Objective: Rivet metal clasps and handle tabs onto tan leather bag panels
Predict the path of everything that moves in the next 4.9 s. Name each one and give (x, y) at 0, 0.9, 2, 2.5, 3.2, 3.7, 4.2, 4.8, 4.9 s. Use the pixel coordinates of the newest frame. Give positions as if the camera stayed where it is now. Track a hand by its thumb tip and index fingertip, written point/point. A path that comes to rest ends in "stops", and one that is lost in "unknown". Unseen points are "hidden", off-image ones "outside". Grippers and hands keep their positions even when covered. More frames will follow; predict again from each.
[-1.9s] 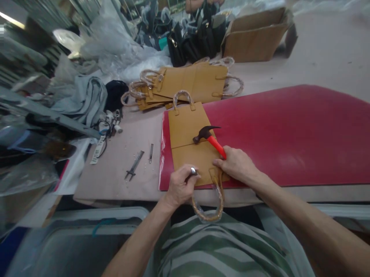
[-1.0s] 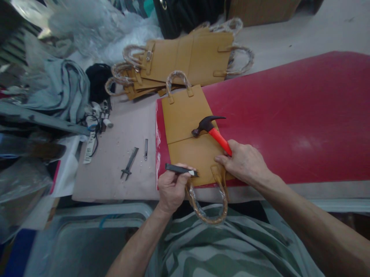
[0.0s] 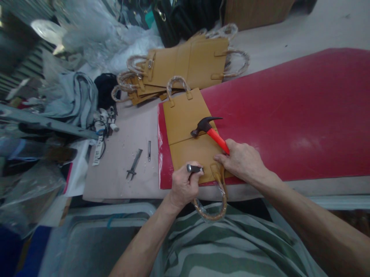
claw hammer with red and black handle: (214, 135) (239, 172) (229, 139) (217, 141) stops
flat dark metal punch: (194, 169) (200, 165) (199, 166) (171, 155) (137, 154) (139, 159) (142, 163) stops
thin round metal punch: (149, 151) (149, 151) (149, 151) (149, 151) (149, 151) (149, 143) (179, 163) (191, 165) (191, 165)
left hand: (199, 170)/(202, 168) (201, 170)/(203, 169) (202, 172)/(204, 164) (173, 154)/(174, 154) (144, 159)/(147, 156) (152, 148)/(152, 148) (179, 162)/(176, 152) (193, 160)/(189, 161) (192, 160)/(189, 160)
right hand: (218, 155)/(226, 151) (262, 193)/(282, 205) (234, 153)/(241, 161) (222, 157)/(229, 156) (222, 155)/(230, 155) (222, 153)/(230, 154) (221, 155)/(229, 155) stops

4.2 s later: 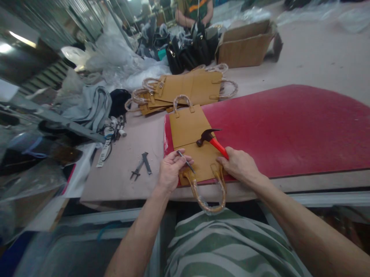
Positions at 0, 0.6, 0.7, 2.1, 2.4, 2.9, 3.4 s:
claw hammer with red and black handle: (216, 144) (216, 144) (216, 144) (227, 163) (229, 169) (250, 137) (254, 143)
thin round metal punch: (185, 160) (194, 163) (194, 163) (201, 167) (200, 168) (200, 164) (172, 154)
left hand: (186, 157)/(181, 152) (197, 157)/(193, 160) (196, 157)/(193, 159) (201, 166)/(204, 169) (201, 166)/(204, 168) (202, 167)/(204, 167) (173, 151)/(176, 154)
right hand: (219, 157)/(226, 158) (219, 158)/(225, 157) (219, 158)/(225, 158) (243, 175)/(256, 184) (244, 175)/(257, 184) (249, 149)/(249, 147) (215, 180)/(214, 165)

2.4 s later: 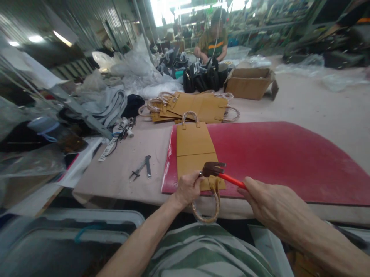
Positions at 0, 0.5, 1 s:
claw hammer with red and black handle: (228, 178) (247, 155) (249, 162)
thin round metal punch: (199, 175) (200, 172) (176, 158)
left hand: (200, 174)/(202, 176) (202, 174)/(203, 175) (178, 156)/(179, 159)
right hand: (240, 185)/(249, 194) (245, 166)/(245, 165) (211, 189)/(212, 175)

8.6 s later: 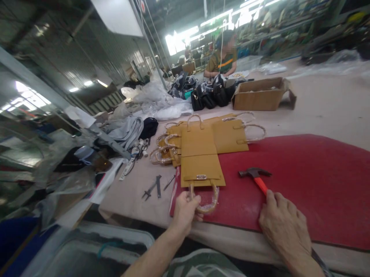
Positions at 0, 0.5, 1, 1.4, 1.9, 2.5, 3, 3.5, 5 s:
tan leather bag panel with metal clasp: (199, 155) (202, 170) (206, 170) stops
two-pronged metal tool: (151, 189) (151, 189) (151, 189) (151, 189) (153, 185) (156, 180) (153, 183) (154, 185) (181, 189)
left hand: (201, 193)/(194, 197) (206, 221)/(205, 233) (203, 220)/(205, 236) (188, 217)/(190, 230) (161, 186)/(158, 189) (162, 190)/(160, 193) (151, 192)/(149, 190) (158, 188)/(159, 188) (188, 193)/(189, 191)
right hand: (266, 203)/(269, 192) (264, 204)/(266, 190) (256, 198)/(261, 187) (208, 207)/(208, 193) (209, 208)/(209, 194) stops

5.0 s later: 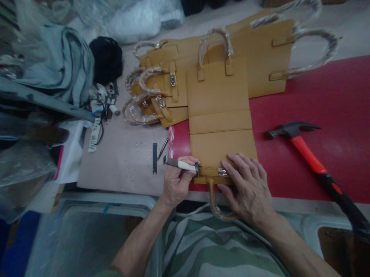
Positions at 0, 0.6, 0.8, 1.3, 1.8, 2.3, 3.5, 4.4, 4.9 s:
two-pronged metal tool: (183, 165) (188, 168) (182, 164) (184, 178) (188, 186) (188, 191) (188, 190) (184, 190) (190, 180)
left hand: (194, 170)/(195, 166) (199, 171)/(201, 170) (194, 168)/(195, 167) (196, 177)/(197, 174) (198, 182)/(199, 178) (199, 185)/(201, 180) (198, 183)/(200, 180) (194, 183)/(196, 179) (198, 178)/(201, 175)

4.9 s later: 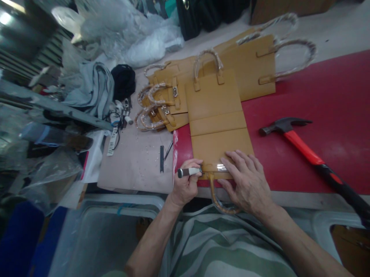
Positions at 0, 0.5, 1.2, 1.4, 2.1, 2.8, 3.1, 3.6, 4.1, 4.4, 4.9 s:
tan leather bag panel with metal clasp: (219, 132) (219, 132) (219, 132) (219, 132) (219, 132) (228, 146) (228, 150) (230, 153) (223, 148) stops
two-pronged metal tool: (190, 172) (192, 171) (196, 167) (191, 174) (187, 184) (181, 180) (189, 167) (188, 170) (182, 178) (184, 180) (188, 182)
left hand: (198, 171)/(200, 169) (199, 170)/(201, 169) (201, 170)/(204, 168) (198, 173)/(200, 171) (195, 178)/(196, 174) (193, 184)/(194, 180) (203, 172)/(202, 168) (202, 177)/(202, 172) (194, 186)/(196, 181) (195, 189)/(197, 184) (201, 193)/(203, 188)
right hand: (221, 177)/(222, 159) (221, 176)/(222, 160) (222, 176)/(222, 160) (222, 177)/(222, 160) (222, 177)/(223, 161) (300, 211)/(292, 199) (249, 218)/(234, 206) (219, 200)/(217, 189) (217, 199)/(213, 185) (217, 197)/(213, 186) (214, 200)/(212, 191)

